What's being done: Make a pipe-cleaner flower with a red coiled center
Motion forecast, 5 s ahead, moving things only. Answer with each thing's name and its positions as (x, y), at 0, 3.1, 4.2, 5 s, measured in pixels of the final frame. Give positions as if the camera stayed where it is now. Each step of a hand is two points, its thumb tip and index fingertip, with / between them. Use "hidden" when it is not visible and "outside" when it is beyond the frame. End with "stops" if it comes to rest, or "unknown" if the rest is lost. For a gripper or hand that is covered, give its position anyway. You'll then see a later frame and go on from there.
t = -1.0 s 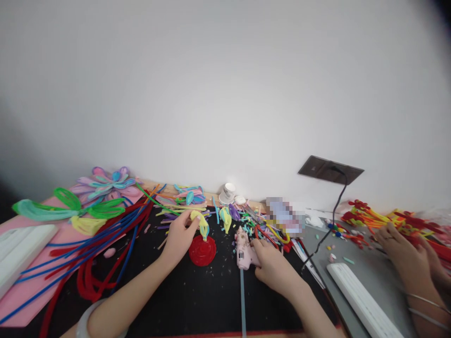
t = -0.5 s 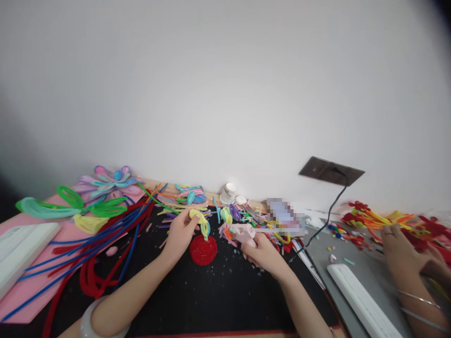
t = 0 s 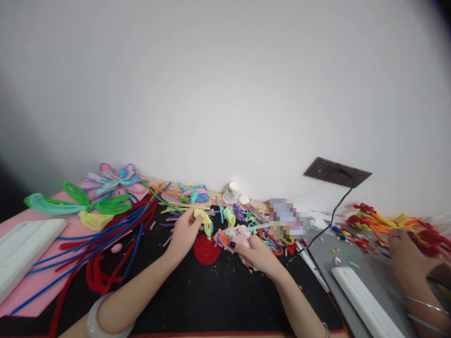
pink hot glue gun: (238, 237) hidden (239, 237) (263, 230)

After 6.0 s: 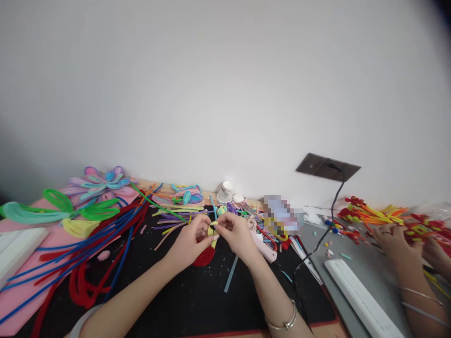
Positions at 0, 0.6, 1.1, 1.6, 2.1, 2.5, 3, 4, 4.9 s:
yellow pipe-cleaner petal: (212, 228) (222, 226) (214, 232) (213, 232) (211, 232) (209, 233) (208, 233) (207, 238) (210, 238)
left hand: (214, 234)/(211, 225) (204, 247)/(194, 242) (206, 242)/(203, 232) (209, 244)/(210, 236) (211, 241)/(213, 232) (211, 243)/(213, 234) (210, 244)/(213, 238) (211, 248)/(212, 248) unknown
right hand: (217, 226)/(216, 226) (225, 224)/(228, 222) (217, 231)/(220, 227) (217, 230)/(218, 227) (216, 231)/(216, 229) (215, 232)/(214, 231) (213, 232)/(208, 229) (212, 235)/(208, 228) (212, 234)/(210, 225)

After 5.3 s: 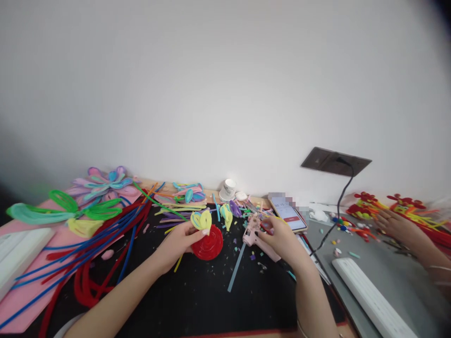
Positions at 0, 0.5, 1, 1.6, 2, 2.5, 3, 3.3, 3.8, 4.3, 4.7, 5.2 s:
pink hot glue gun: (254, 234) (260, 224) (278, 223) (245, 234) (240, 236) (240, 236) (240, 236) (240, 236) (238, 237) (266, 223) (254, 231) (265, 244)
red coiled flower center: (208, 243) (205, 234) (206, 235) (208, 239) (208, 239) (208, 239) (208, 239) (208, 239) (206, 237) (203, 230) stops
yellow pipe-cleaner petal: (206, 221) (198, 217) (198, 218) (202, 220) (204, 221) (204, 221) (203, 221) (203, 221) (205, 222) (197, 215) stops
left hand: (209, 231)/(212, 227) (205, 225)/(205, 221) (206, 225)/(205, 221) (210, 230)/(209, 223) (211, 231)/(211, 223) (211, 231)/(211, 223) (211, 231)/(211, 223) (210, 231)/(211, 224) (209, 231)/(209, 220) (204, 223)/(203, 217) stops
right hand: (260, 230)/(259, 224) (264, 237)/(264, 223) (269, 224)/(269, 238) (238, 242)/(236, 249) (234, 245)/(233, 252) (234, 244)/(234, 253) (233, 244)/(235, 254) (234, 244)/(235, 254) (235, 246)/(242, 262) (264, 229)/(262, 221) (262, 244)/(259, 232) (246, 212)/(244, 210)

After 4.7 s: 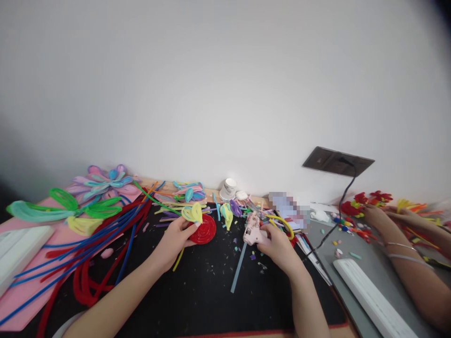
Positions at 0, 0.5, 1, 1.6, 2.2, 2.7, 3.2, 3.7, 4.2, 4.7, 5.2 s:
pink hot glue gun: (254, 231) (263, 243) stops
red coiled flower center: (202, 230) (204, 231) (202, 232) (205, 237) (209, 243) (210, 247) stops
yellow pipe-cleaner petal: (197, 213) (197, 214) (197, 214) (202, 217) (207, 222) (209, 225) (208, 226) stops
purple pipe-cleaner petal: (235, 208) (235, 208) (243, 201) (222, 218) (218, 228) stops
left hand: (203, 222)/(202, 216) (204, 221)/(203, 217) (203, 221)/(203, 217) (208, 226)/(208, 221) (212, 232)/(214, 223) (214, 236)/(217, 226) (215, 237)/(216, 227) (215, 238)/(216, 229) stops
right hand: (262, 244)/(259, 232) (246, 211)/(244, 210) (249, 202)/(247, 201) (226, 222)/(223, 213) (224, 230)/(227, 230) (224, 228)/(228, 231) (221, 228)/(226, 231) (221, 229)/(220, 228) (219, 227)/(225, 231) (218, 225)/(220, 228) (219, 225)/(225, 230)

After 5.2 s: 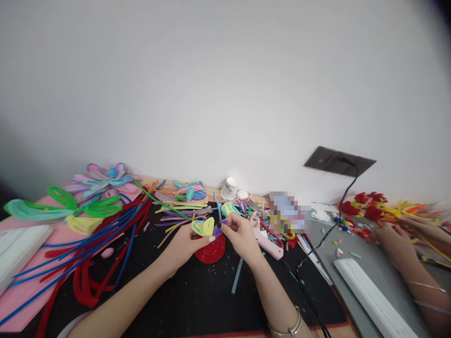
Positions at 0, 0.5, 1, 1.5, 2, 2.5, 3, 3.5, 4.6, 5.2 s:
pink hot glue gun: (266, 242) (266, 242) (266, 242) (266, 242) (266, 242) (266, 242) (266, 242) (253, 232) (240, 233) (241, 233)
red coiled flower center: (210, 248) (208, 244) (204, 234) (202, 232) (199, 227) (205, 234) (205, 236) (201, 230) (208, 237) (208, 237)
yellow pipe-cleaner petal: (208, 227) (205, 225) (196, 216) (195, 214) (190, 210) (197, 216) (197, 216) (192, 211) (201, 218) (202, 218)
purple pipe-cleaner petal: (218, 228) (217, 224) (208, 213) (207, 210) (201, 205) (208, 212) (208, 213) (204, 208) (211, 215) (212, 216)
yellow and mint pipe-cleaner petal: (226, 209) (226, 209) (226, 209) (226, 209) (225, 206) (229, 210) (219, 228) stops
left hand: (216, 237)/(216, 230) (214, 233)/(214, 225) (208, 223)/(209, 216) (206, 219)/(206, 212) (201, 216)/(201, 207) (207, 222)/(209, 217) (209, 225)/(209, 218) (204, 219)/(205, 213) (210, 225)/(213, 221) (211, 227)/(213, 222)
right hand: (221, 225)/(227, 230) (230, 216)/(231, 221) (245, 206)/(241, 206) (252, 210)/(247, 208) (231, 210)/(229, 210) (230, 216)/(238, 211) (235, 226)/(234, 219) (265, 247)/(263, 232) (237, 242)/(242, 251) (236, 243)/(241, 250)

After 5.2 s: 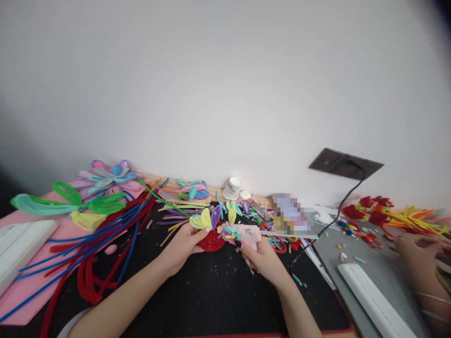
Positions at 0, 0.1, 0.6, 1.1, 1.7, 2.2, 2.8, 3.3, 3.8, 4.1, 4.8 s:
pink hot glue gun: (246, 235) (247, 235) (248, 234) (258, 230) (254, 241) (272, 255) (272, 255) (272, 255) (272, 255) (272, 255) hidden
red coiled flower center: (211, 238) (211, 238) (213, 240) (209, 233) (202, 223) (202, 224) (207, 232) (209, 236) (206, 241) (206, 238) (205, 233)
yellow pipe-cleaner petal: (205, 218) (206, 218) (207, 219) (202, 215) (191, 208) (192, 209) (199, 212) (201, 214) (200, 218) (199, 217) (194, 215)
purple pipe-cleaner petal: (216, 216) (216, 216) (217, 218) (212, 212) (201, 202) (203, 204) (210, 209) (212, 211) (212, 214) (211, 212) (206, 210)
yellow and mint pipe-cleaner petal: (222, 229) (222, 229) (222, 229) (222, 229) (222, 229) (219, 231) (218, 218) (216, 219) (214, 222) (215, 219) (212, 215)
left hand: (214, 227)/(216, 222) (214, 227)/(216, 222) (214, 228)/(217, 224) (210, 222)/(210, 218) (202, 214)/(201, 211) (203, 215)/(203, 210) (208, 219)/(207, 212) (211, 222)/(212, 218) (214, 227)/(213, 218) (213, 226)/(212, 216) (210, 223)/(207, 212)
right hand: (239, 245)/(244, 252) (239, 244)/(243, 252) (241, 242)/(244, 253) (253, 239)/(251, 240) (262, 247)/(261, 235) (226, 234)/(223, 231) (218, 218)/(219, 216) (217, 217)/(223, 216) (215, 220)/(222, 220) (217, 220)/(223, 214) unknown

